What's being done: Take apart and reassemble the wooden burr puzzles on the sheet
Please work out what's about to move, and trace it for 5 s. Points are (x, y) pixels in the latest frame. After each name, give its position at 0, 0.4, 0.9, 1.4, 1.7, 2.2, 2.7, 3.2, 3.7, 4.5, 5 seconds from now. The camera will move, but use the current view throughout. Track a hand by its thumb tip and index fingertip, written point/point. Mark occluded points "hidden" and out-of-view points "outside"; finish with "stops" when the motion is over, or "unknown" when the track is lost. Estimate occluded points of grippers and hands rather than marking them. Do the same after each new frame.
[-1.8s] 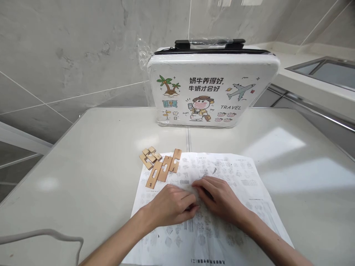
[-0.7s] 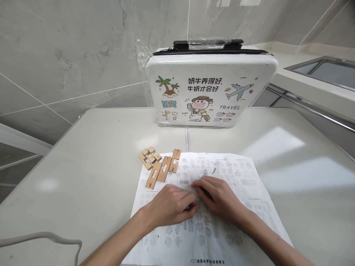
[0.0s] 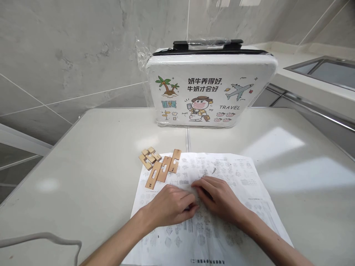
notched wooden bar: (145, 161) (145, 161) (145, 161) (146, 160) (146, 159) (146, 157) (181, 201) (183, 195) (179, 178) (179, 167) (181, 170)
notched wooden bar: (150, 157) (150, 157) (150, 157) (151, 158) (151, 159) (150, 154) (190, 199) (195, 192) (199, 186) (195, 180) (193, 182)
notched wooden bar: (155, 154) (155, 154) (155, 154) (156, 155) (156, 156) (154, 152) (198, 196) (204, 192) (210, 186) (208, 187) (207, 188)
left hand: (195, 204)/(188, 210) (195, 204)/(188, 210) (194, 205)/(187, 211) (163, 159)/(161, 155) (160, 158)/(158, 151) (159, 156)/(150, 144) (203, 220)/(201, 182) (200, 215)/(198, 173) (187, 180)/(194, 177) (185, 173)/(189, 172) (182, 172)/(183, 177)
right hand: (198, 187)/(193, 190) (198, 187)/(194, 190) (198, 187)/(193, 190) (199, 187)/(192, 189) (199, 188)/(193, 190) (199, 188)/(192, 189) (196, 195)/(187, 199) (199, 187)/(190, 195) (202, 180)/(195, 191) (201, 183)/(194, 180) (204, 188)/(192, 178)

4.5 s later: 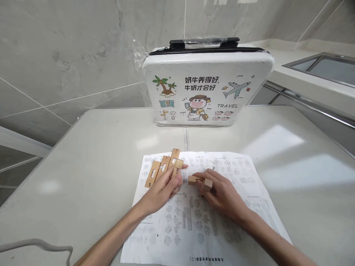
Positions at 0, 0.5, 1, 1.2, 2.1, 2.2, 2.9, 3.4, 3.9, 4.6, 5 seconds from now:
notched wooden bar: (177, 167) (179, 170) (180, 179) (176, 184) (184, 184) (186, 187) (193, 203) (192, 201) (193, 194) (193, 193) (188, 183)
notched wooden bar: (206, 185) (205, 187) (211, 185) (224, 175) (206, 173) (202, 176) (192, 195) (189, 197) (192, 185) (191, 184) (186, 177)
left hand: (183, 173)/(187, 171) (179, 171)/(181, 176) (177, 169)/(179, 181) (173, 165)/(175, 182) (180, 172)/(191, 175) (182, 174)/(193, 177) (189, 183)/(199, 181) (189, 183)/(201, 182) (193, 192)/(198, 176) (201, 211)/(194, 182) (196, 199)/(188, 176)
right hand: (199, 182)/(192, 179) (202, 187)/(190, 177) (200, 181)/(192, 183) (211, 169)/(205, 181) (206, 179)/(205, 188) (208, 176)/(211, 192) (197, 199)/(193, 190) (197, 200)/(195, 195) (199, 188)/(198, 186) (198, 187)/(199, 186) (203, 179)/(201, 177)

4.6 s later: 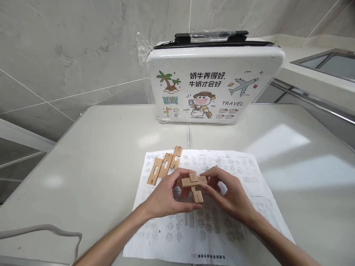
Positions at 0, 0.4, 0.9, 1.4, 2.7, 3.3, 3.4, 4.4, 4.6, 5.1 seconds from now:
notched wooden bar: (196, 190) (191, 180) (182, 168) (186, 172) (194, 185) (195, 181) (195, 181) (199, 198) (199, 195) (233, 153)
notched wooden bar: (201, 181) (201, 181) (198, 178) (202, 178) (202, 180) (201, 185) (200, 186) (203, 195) (203, 191) (231, 154)
notched wooden bar: (194, 181) (189, 174) (180, 165) (184, 168) (189, 180) (189, 186) (189, 186) (194, 194) (193, 191) (236, 151)
left hand: (203, 208)/(196, 179) (199, 196)/(191, 173) (192, 180)/(182, 164) (195, 185)/(185, 166) (194, 196)/(191, 171) (196, 194)/(195, 176) (197, 193)/(194, 175) (199, 215)/(201, 180) (199, 211)/(201, 176) (185, 177)/(189, 171)
right hand: (201, 184)/(202, 183) (206, 176)/(204, 175) (203, 180)/(200, 180) (206, 171)/(201, 178) (201, 183)/(204, 187) (200, 189)/(203, 190) (198, 191)/(202, 191) (203, 184)/(211, 205) (203, 183)/(209, 204) (230, 154)/(225, 159)

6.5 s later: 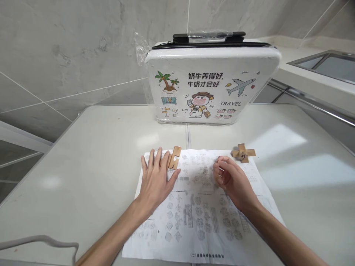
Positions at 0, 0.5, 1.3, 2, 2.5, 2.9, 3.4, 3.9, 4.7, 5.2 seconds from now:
flat slotted wooden plate: hidden hidden (171, 171) (173, 162) (186, 172) (190, 177) (189, 178) (189, 179) (187, 176) (188, 175)
flat slotted wooden plate: hidden hidden (182, 173) (187, 168) stops
flat wooden plate with side notch: (175, 157) (182, 162) (196, 168) (192, 185) (189, 193) (188, 196) (187, 199) (187, 201) (185, 199) (186, 196)
left hand: (179, 170)/(171, 153) (183, 176)/(184, 160) (179, 169)/(168, 171) (171, 162)/(175, 167) (181, 171)/(195, 170) (185, 179)/(196, 172) (184, 176)/(197, 174) (185, 178)/(198, 176) (182, 175)/(196, 175) (183, 178)/(195, 171)
right hand: (217, 161)/(220, 167) (206, 171)/(205, 172) (198, 180)/(196, 168) (192, 206)/(193, 188) (189, 214)/(188, 200) (190, 214)/(189, 203) (189, 218)/(189, 205) (189, 219)/(189, 208) (190, 217)/(186, 200) (192, 215)/(187, 198)

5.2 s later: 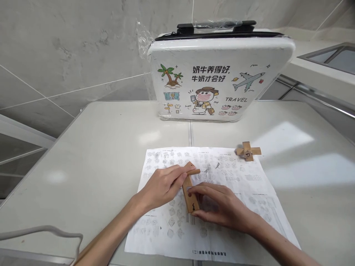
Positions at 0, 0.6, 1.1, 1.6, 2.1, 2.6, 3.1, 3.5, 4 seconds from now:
flat slotted wooden plate: (190, 172) (195, 176) (196, 176) (191, 176) (189, 173) (185, 171) (183, 170) (182, 169) (179, 166)
flat slotted wooden plate: (189, 166) (189, 166) (189, 166) (189, 166) (189, 166) (191, 165) (191, 175) (193, 178) (206, 158)
flat wooden plate with side notch: (190, 194) (192, 187) (192, 185) (191, 183) (188, 182) (184, 179) (182, 178) (180, 177) (177, 175)
left hand: (185, 175)/(198, 168) (189, 180)/(200, 170) (187, 180)/(200, 171) (186, 174)/(190, 158) (182, 164)/(183, 174) (178, 160)/(175, 173) (178, 159)/(174, 172) (176, 157)/(173, 170) (173, 154)/(169, 170)
right hand: (194, 212)/(189, 195) (195, 201)/(189, 184) (198, 201)/(188, 183) (198, 198)/(188, 180) (198, 197)/(188, 181) (198, 185)/(186, 169) (198, 182)/(188, 167) (200, 180)/(194, 175) (215, 161)/(213, 162)

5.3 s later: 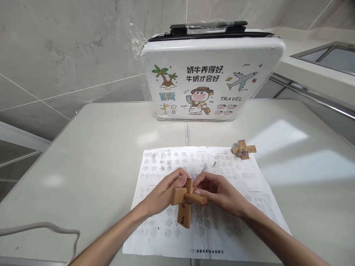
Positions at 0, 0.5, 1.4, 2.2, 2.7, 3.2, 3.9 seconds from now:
flat slotted wooden plate: (179, 196) (176, 202) (196, 167) (223, 141) (227, 145) stops
flat slotted wooden plate: (194, 198) (192, 207) (204, 174) (227, 145) (233, 145) stops
flat wooden plate with side notch: (186, 205) (184, 208) (203, 182) (225, 147) (224, 143) stops
left hand: (186, 174)/(187, 188) (188, 177)/(187, 190) (184, 165)/(193, 174) (186, 169)/(190, 177) stops
right hand: (194, 193)/(193, 191) (193, 199)/(199, 199) (209, 181)/(206, 196) (224, 150)/(221, 152) (225, 149)/(223, 145) (228, 149)/(227, 145) (208, 160)/(210, 170)

